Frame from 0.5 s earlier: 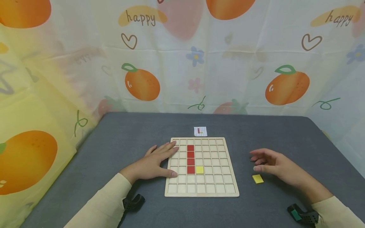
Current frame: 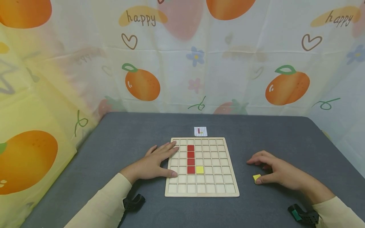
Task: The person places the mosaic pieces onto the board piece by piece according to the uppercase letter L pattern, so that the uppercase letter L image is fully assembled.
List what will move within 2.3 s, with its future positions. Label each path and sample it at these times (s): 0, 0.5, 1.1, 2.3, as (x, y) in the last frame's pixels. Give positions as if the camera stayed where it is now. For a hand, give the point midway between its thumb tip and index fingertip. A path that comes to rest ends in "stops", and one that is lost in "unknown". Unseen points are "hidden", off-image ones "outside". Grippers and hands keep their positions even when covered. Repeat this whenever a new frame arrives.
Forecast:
yellow square mosaic tile: (257, 179) (256, 178) (254, 171) hidden
right hand: (247, 171) (250, 177) (246, 172) unknown

